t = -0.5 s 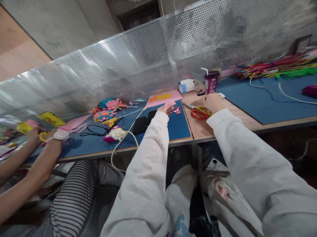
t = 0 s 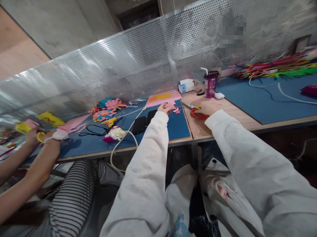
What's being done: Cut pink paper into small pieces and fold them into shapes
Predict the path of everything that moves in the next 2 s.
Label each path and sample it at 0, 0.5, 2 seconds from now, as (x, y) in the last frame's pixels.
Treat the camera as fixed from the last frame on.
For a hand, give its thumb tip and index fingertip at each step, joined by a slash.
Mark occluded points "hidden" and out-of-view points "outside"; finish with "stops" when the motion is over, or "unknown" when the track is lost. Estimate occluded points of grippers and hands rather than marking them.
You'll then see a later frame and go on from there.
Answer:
red and yellow scissors: (194, 109) (194, 109) (184, 101)
small pink paper piece: (170, 105) (171, 106) (177, 113)
left hand: (174, 107)/(168, 106) (173, 106)/(173, 104) (182, 113)/(183, 112)
right hand: (194, 112)/(200, 111) (193, 108)/(198, 111) (185, 109)/(188, 101)

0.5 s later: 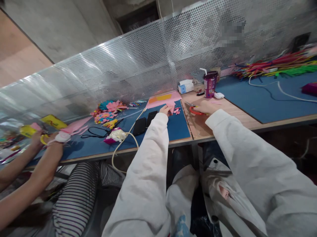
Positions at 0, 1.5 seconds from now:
red and yellow scissors: (194, 109) (184, 101)
small pink paper piece: (170, 107) (177, 114)
left hand: (173, 107)/(172, 105) (182, 113)/(183, 113)
right hand: (192, 109)/(197, 112) (185, 110)/(187, 101)

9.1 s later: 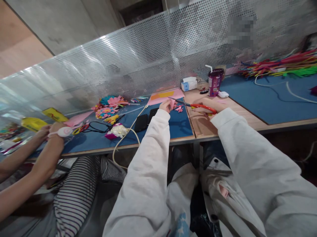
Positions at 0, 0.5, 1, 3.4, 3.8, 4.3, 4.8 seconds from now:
red and yellow scissors: hidden (195, 103) (207, 96) hidden (207, 106) stops
left hand: (171, 99)/(171, 100) (169, 100)/(171, 98) (165, 101)/(168, 100) (177, 106)/(174, 104) (174, 103)/(172, 103) (171, 103)/(171, 102) (170, 104)/(170, 102)

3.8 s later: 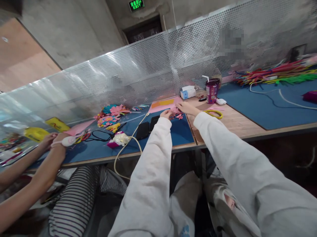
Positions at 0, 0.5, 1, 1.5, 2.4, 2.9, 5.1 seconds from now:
right hand: (176, 105)/(177, 109) (177, 110)/(176, 103) (175, 115)/(172, 106) (178, 111)/(176, 113) (176, 110)/(176, 114) (175, 110)/(176, 115) (176, 113)/(173, 113)

